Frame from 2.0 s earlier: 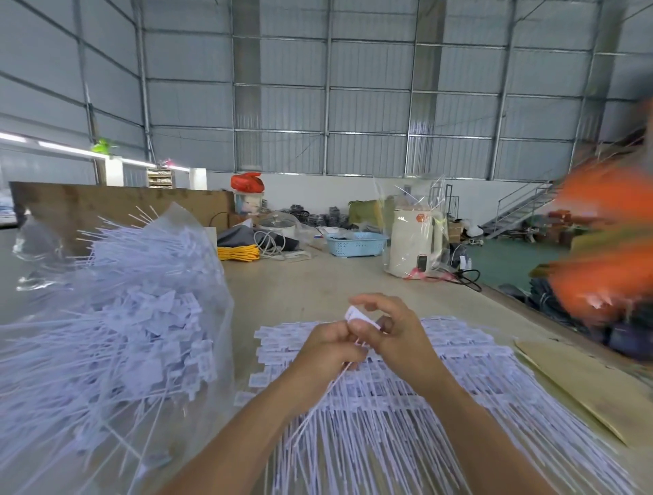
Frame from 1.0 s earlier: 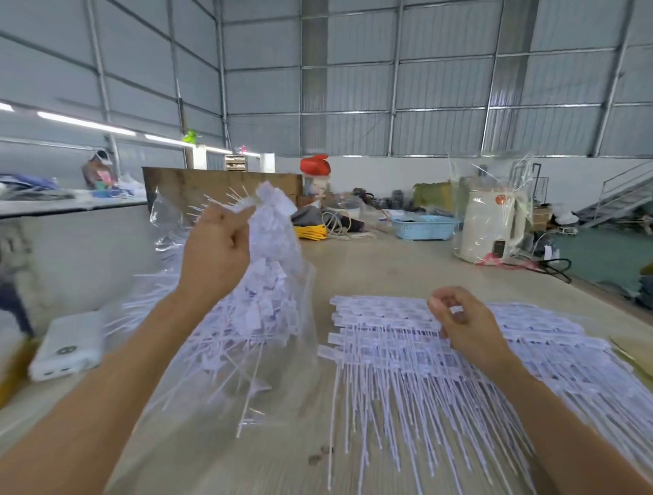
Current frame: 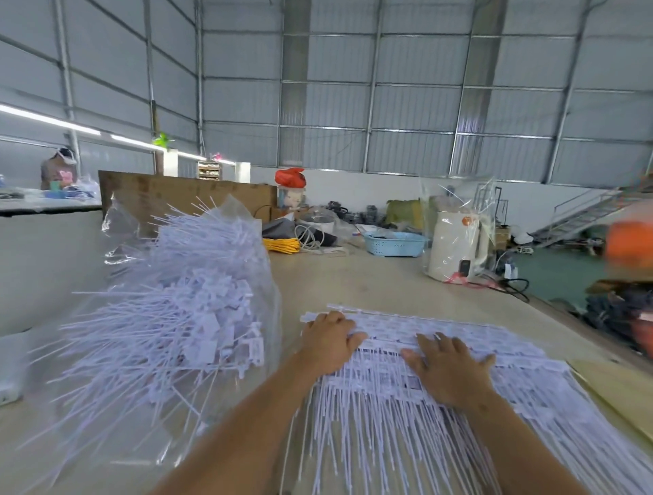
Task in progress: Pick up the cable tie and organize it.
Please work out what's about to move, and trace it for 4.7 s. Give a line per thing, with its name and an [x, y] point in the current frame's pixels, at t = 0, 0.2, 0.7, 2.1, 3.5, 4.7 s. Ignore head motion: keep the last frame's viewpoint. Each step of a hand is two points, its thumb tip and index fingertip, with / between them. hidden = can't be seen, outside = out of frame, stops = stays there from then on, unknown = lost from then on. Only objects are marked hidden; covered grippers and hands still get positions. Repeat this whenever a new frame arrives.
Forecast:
strip of white cable ties: [413, 319] [413, 319] [413, 319] [541, 94] [454, 352] [537, 387]
left hand: [360, 332]/[353, 322] [361, 329]/[349, 314] [346, 325]/[351, 333] [347, 328]/[344, 313] [353, 296]/[359, 315] [339, 294]/[336, 310]
right hand: [404, 349]/[418, 332] [398, 347]/[415, 331] [387, 289]/[401, 296] [424, 131]/[410, 123] [361, 319]/[362, 330] [410, 299]/[418, 320]

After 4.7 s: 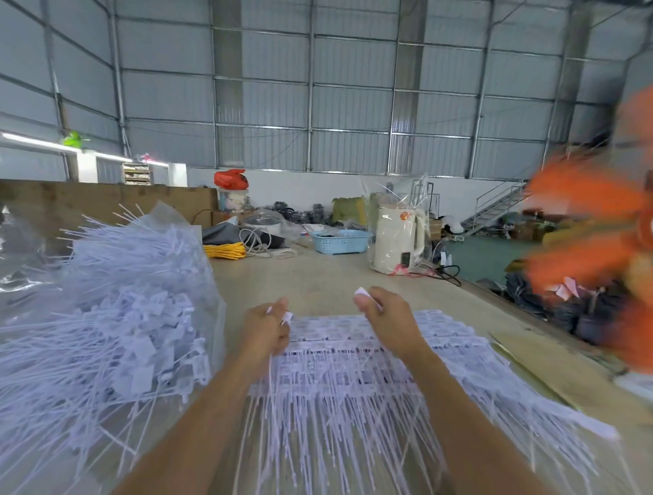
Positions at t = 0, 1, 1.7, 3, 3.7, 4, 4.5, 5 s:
strip of white cable ties: [469, 362] [419, 350] [400, 345] [432, 344] [417, 344] [437, 344] [432, 344] [426, 334]
bunch of white cable ties: [281, 318] [298, 313] [290, 303] [297, 305] hidden hidden hidden hidden
left hand: [287, 297]/[285, 314] [310, 301]/[316, 315] [296, 290]/[312, 302] [297, 287]/[312, 295] [154, 307]/[147, 296] [221, 266]/[182, 255] [350, 305]/[358, 329] [330, 305]/[326, 335]
right hand: [356, 295]/[364, 314] [311, 315]/[315, 305] [323, 313]/[333, 324] [356, 299]/[350, 303] [356, 305]/[351, 310] [358, 302]/[351, 306] [353, 317]/[347, 306] [342, 323]/[351, 334]

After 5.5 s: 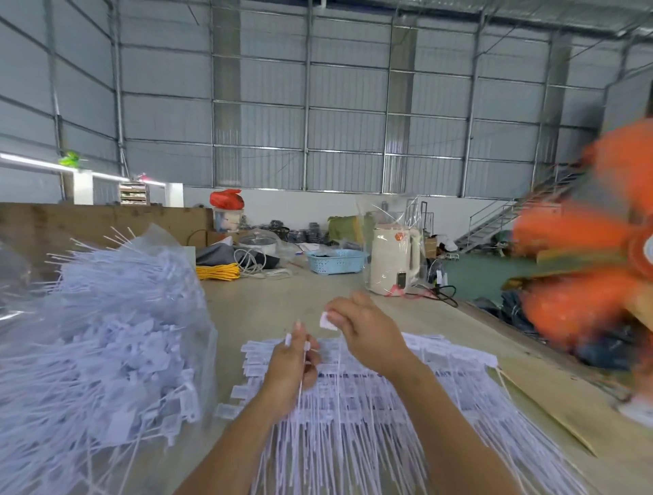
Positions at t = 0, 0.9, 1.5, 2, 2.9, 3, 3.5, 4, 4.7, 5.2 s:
strip of white cable ties: [413, 343] [403, 354] [399, 372] [410, 365] [419, 366] [422, 363] [449, 346] [406, 359] [399, 358] [399, 361]
bunch of white cable ties: hidden hidden hidden hidden hidden hidden [306, 355] [320, 348] [334, 339] hidden
left hand: [299, 315]/[320, 347] [314, 345]/[314, 355] [162, 301]/[129, 296] [285, 283]/[263, 263] [339, 340]/[339, 373] [336, 340]/[334, 372] [317, 334]/[317, 359] [338, 328]/[347, 358] [346, 321]/[344, 340] [156, 290]/[124, 296]
right hand: [327, 311]/[323, 313] [320, 346]/[326, 347] [342, 348]/[348, 355] [344, 333]/[351, 344] [338, 368]/[350, 372] [341, 367]/[349, 368] [363, 314]/[379, 328] [338, 347]/[329, 325] [363, 347]/[377, 359] [360, 343]/[375, 355]

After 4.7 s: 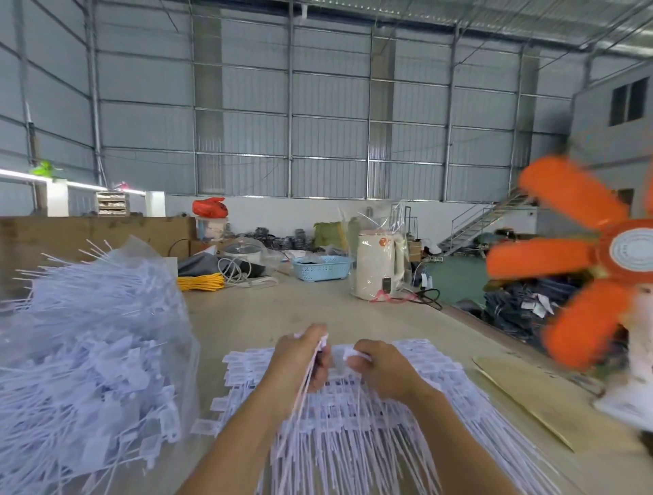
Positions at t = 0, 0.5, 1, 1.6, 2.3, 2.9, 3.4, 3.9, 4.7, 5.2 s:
strip of white cable ties: [383, 365] [383, 368] [404, 337] [369, 354] [346, 366] [328, 364] [344, 323] [403, 296] [325, 371] [317, 376]
bunch of white cable ties: hidden hidden hidden hidden hidden hidden [272, 356] [296, 368] [296, 374] [287, 368]
left hand: [329, 330]/[327, 350] [130, 306]/[96, 313] [179, 321]/[122, 312] [183, 329]/[142, 328] [319, 352]/[327, 370] [301, 343]/[300, 371] [275, 333]/[294, 352] [299, 341]/[312, 358] [313, 346]/[311, 375] [298, 346]/[299, 384]
right hand: [347, 355]/[361, 367] [344, 352]/[359, 363] [364, 316]/[367, 329] [327, 341]/[336, 353] [323, 364]/[321, 350] [312, 362]/[309, 358] [321, 317]/[334, 330] [395, 265]/[384, 279] [308, 364]/[316, 384] [308, 371]/[321, 386]

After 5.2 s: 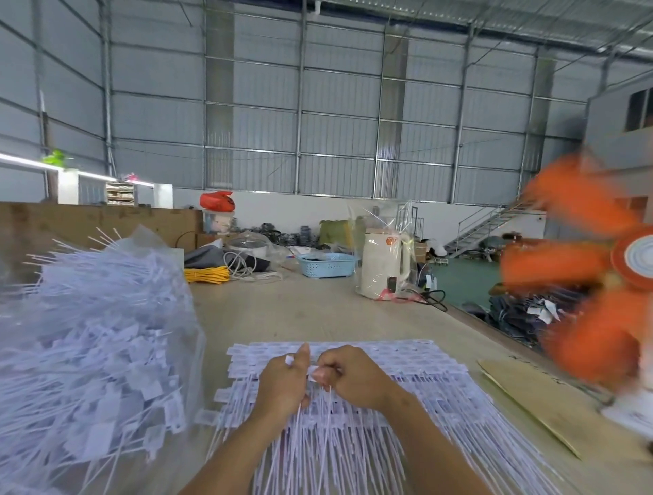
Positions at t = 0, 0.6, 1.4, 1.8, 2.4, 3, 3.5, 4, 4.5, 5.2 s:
strip of white cable ties: [321, 371] [344, 362] [338, 348] [324, 351] [312, 368] [357, 325] [316, 343] [103, 253] hidden hidden
bunch of white cable ties: [292, 362] [204, 233] hidden hidden hidden hidden hidden hidden hidden hidden
left hand: [303, 340]/[303, 378] [255, 217]/[239, 246] [218, 292]/[209, 300] [313, 348]/[317, 380] [310, 351]/[305, 371] [296, 337]/[297, 359] [320, 366]/[335, 363] [74, 267]/[94, 238] [135, 299]/[133, 290] [122, 339]/[86, 325]
right hand: [313, 365]/[326, 381] [339, 351]/[356, 367] [331, 340]/[337, 359] [327, 358]/[322, 345] [312, 369]/[323, 389] [350, 318]/[356, 330] [316, 340]/[317, 352] [331, 338]/[326, 342] [339, 345]/[336, 352] [324, 362]/[321, 367]

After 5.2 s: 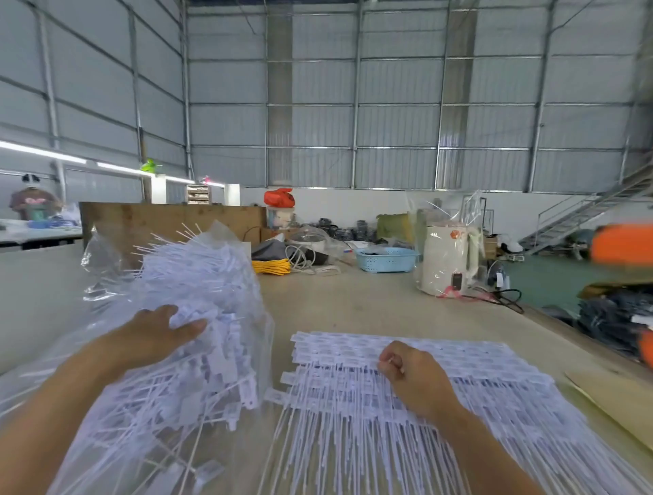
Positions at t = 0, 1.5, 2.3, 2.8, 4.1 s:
strip of white cable ties: [400, 341] [400, 341] [400, 341] [404, 330] [474, 374]
left hand: [205, 320]/[177, 307] [212, 395]/[231, 336] [314, 358]/[313, 350] [318, 311]/[320, 309] [363, 345]/[350, 368]
right hand: [384, 357]/[381, 362] [258, 478]/[252, 484] [399, 370]/[398, 351] [451, 342]/[453, 317] [355, 359]/[349, 356]

